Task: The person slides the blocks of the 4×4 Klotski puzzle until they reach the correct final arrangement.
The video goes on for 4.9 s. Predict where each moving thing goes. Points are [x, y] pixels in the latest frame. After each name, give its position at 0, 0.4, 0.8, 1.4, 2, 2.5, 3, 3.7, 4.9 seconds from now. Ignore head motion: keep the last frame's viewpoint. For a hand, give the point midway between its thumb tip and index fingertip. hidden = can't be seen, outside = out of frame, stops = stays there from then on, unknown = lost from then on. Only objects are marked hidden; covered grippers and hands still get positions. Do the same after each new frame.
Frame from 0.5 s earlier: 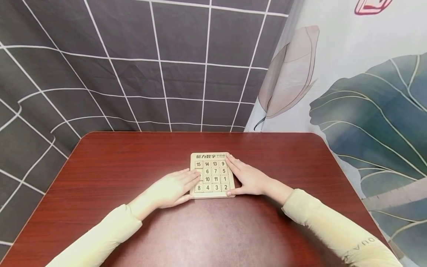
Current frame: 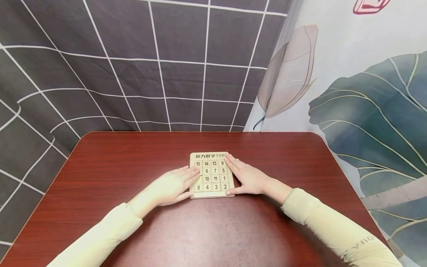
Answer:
wooden tile number 4: [207, 187] [207, 187] [207, 187] [207, 187] [198, 188] hidden hidden hidden hidden
left hand: [199, 186] [198, 200] [198, 194] [206, 200] [198, 201] [208, 201] [213, 201] stops

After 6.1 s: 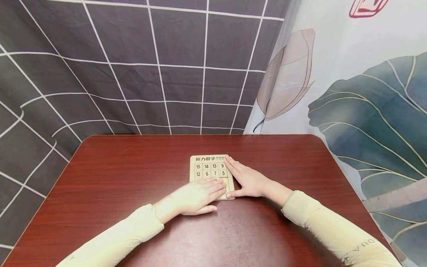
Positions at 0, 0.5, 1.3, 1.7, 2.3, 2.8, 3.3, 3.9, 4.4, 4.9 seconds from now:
left hand: [224, 200] [224, 184] [225, 190] [223, 177] [222, 180] [219, 179] [216, 177] [222, 177] [208, 177] [213, 177]

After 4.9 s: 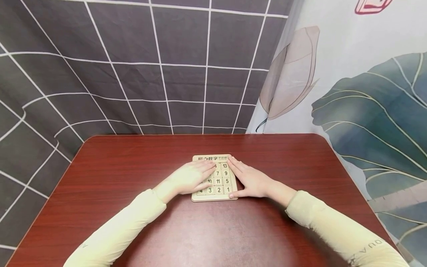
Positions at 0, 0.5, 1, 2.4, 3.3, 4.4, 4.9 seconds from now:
left hand: [216, 177] [212, 177] [202, 178] [200, 177] [200, 188] [201, 203] [201, 194]

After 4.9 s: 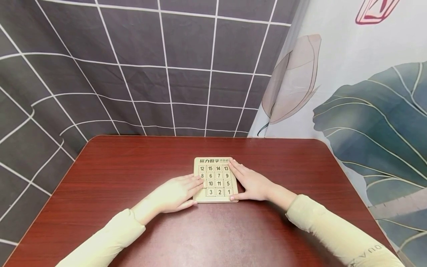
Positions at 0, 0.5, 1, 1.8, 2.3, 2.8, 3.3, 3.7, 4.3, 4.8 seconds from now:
wooden tile number 1: [229, 192] [229, 192] [229, 192] [229, 192] [229, 192] [229, 192] [228, 192] [219, 192] hidden hidden
wooden tile number 5: [228, 183] [228, 183] [228, 183] [228, 183] [228, 183] [228, 183] [228, 183] [228, 183] [228, 183] [229, 192]
left hand: [203, 195] [208, 201] [203, 204] [216, 205] [211, 205] [213, 204] [225, 205] [217, 205] [225, 195] [227, 203]

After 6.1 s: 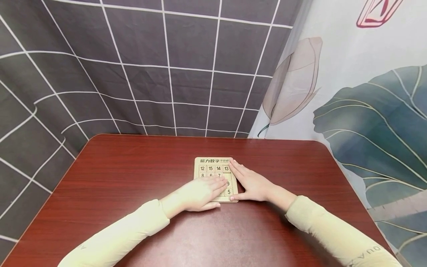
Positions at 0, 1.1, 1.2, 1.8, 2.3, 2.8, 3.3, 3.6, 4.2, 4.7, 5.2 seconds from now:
left hand: [227, 196] [227, 185] [226, 187] [218, 178] [226, 179] [214, 178] [213, 178] [218, 179] [202, 178] [206, 178] [209, 181]

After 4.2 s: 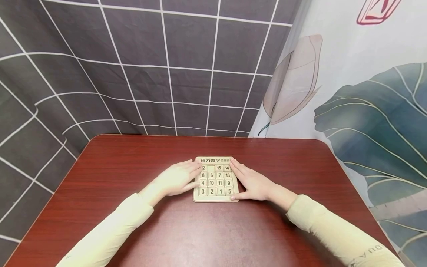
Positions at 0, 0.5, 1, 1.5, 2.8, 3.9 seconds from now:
left hand: [203, 177] [206, 178] [209, 180] [203, 185] [203, 190] [199, 204]

